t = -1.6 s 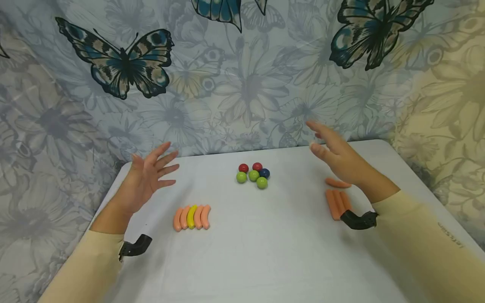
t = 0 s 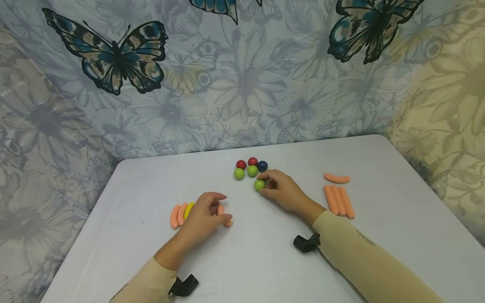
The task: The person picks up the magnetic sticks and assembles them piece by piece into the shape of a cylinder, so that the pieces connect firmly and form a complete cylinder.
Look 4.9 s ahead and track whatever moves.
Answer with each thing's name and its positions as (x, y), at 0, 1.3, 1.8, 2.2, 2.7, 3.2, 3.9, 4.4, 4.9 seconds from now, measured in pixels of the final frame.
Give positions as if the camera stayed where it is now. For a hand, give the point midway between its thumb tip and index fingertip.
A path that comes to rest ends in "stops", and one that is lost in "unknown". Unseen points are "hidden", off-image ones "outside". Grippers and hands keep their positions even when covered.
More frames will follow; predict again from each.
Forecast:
green magnetic ball: (259, 185) (255, 199) (254, 203) (259, 201) (269, 198) (277, 201) (277, 206) stops
green magnetic ball: (239, 173) (239, 173) (239, 173) (239, 173) (239, 173) (239, 173) (241, 174) (243, 187) (244, 190)
curved peach magnetic stick: (223, 215) (237, 205) (240, 205) (242, 205) (254, 204) (261, 200) (265, 191) stops
left hand: (235, 207) (245, 207) (244, 206) (236, 193) (221, 174) (225, 163) (249, 171) (252, 187) (252, 190)
right hand: (266, 185) (258, 201) (257, 204) (261, 203) (268, 201) (269, 202) (273, 193) stops

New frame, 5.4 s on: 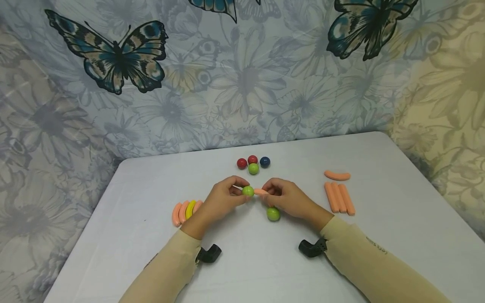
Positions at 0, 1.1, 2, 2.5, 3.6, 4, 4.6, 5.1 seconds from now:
green magnetic ball: (273, 214) (278, 215) (277, 214) (276, 214) (277, 216) (274, 220) (274, 221) (268, 226)
green magnetic ball: (248, 192) (258, 191) (261, 189) (261, 189) (259, 191) (255, 195) (259, 194) (271, 195)
curved peach magnetic stick: (264, 194) (271, 195) (272, 194) (272, 194) (271, 195) (267, 199) (269, 200) (277, 217)
curved peach magnetic stick: (197, 207) (197, 207) (197, 207) (204, 217) (227, 201) (238, 201) (243, 201) (254, 194)
left hand: (256, 191) (218, 163) (204, 175) (220, 206) (240, 198) (247, 202) (244, 196) (235, 182)

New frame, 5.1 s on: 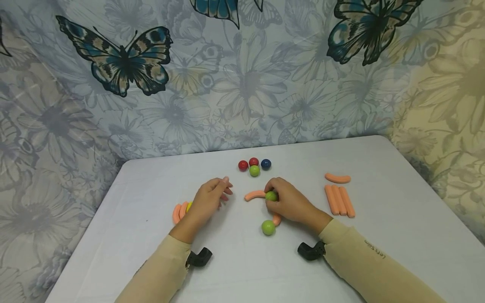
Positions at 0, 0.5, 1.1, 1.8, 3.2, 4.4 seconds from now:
green magnetic ball: (255, 171) (255, 171) (255, 171) (255, 170) (256, 191) (256, 194)
curved peach magnetic stick: (277, 218) (286, 220) stops
curved peach magnetic stick: (255, 194) (265, 194) (273, 188) stops
left hand: (237, 183) (223, 168) (234, 160) (260, 158) (265, 190) (196, 169)
right hand: (273, 199) (277, 194) (284, 191) (283, 190) (280, 189) (278, 191)

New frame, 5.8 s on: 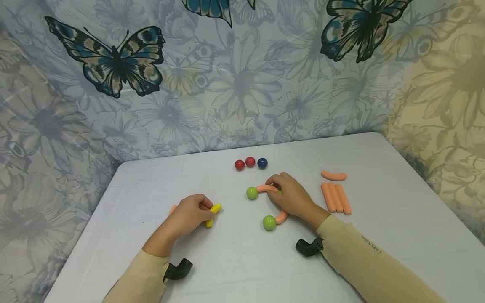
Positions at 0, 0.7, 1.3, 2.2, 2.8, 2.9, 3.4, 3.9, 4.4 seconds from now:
green magnetic ball: (270, 223) (270, 222) (270, 222) (270, 223) (271, 223) (271, 223) (266, 222) (246, 219) (245, 218)
green magnetic ball: (280, 192) (280, 192) (280, 192) (279, 192) (279, 193) (279, 193) (282, 196) (271, 200) (270, 200)
curved peach magnetic stick: (283, 216) (284, 216) (283, 216) (283, 217) (284, 217) (284, 217) (282, 215) (263, 217) (262, 217)
curved yellow magnetic stick: (213, 212) (243, 205) (251, 209) (255, 213) (255, 216) (255, 216) (252, 214) (238, 207) (237, 206)
left hand: (220, 214) (248, 204) (259, 206) (259, 212) (258, 213) (257, 213) (255, 210) (243, 202) (243, 202)
right hand: (275, 190) (275, 190) (275, 190) (274, 190) (271, 190) (271, 190) (283, 193) (277, 198) (270, 201)

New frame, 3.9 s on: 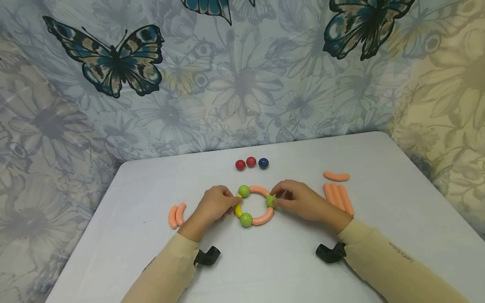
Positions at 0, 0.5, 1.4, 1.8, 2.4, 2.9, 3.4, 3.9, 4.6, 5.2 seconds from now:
green magnetic ball: (246, 220) (246, 219) (245, 217) (241, 215) (238, 208) stops
green magnetic ball: (244, 191) (244, 190) (247, 189) (249, 189) (253, 186) stops
curved peach magnetic stick: (264, 219) (263, 219) (262, 218) (259, 219) (254, 218) stops
curved yellow magnetic stick: (238, 208) (237, 207) (239, 203) (240, 196) (240, 194) stops
straight peach magnetic stick: (346, 199) (346, 199) (346, 199) (346, 199) (346, 199) (346, 199) (346, 199) (350, 204) (359, 193) (334, 186)
right hand: (278, 199) (270, 202) (274, 202) (276, 206) (294, 190) (350, 176) (349, 184) (352, 187) (359, 181) (342, 177)

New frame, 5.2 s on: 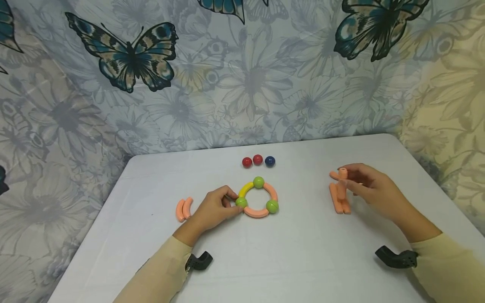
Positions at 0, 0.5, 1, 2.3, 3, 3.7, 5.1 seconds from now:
straight peach magnetic stick: (342, 184) (309, 184) (274, 172) (259, 168) stops
right hand: (349, 177) (315, 181) (281, 169) (264, 165) (276, 153) (334, 164) (347, 183)

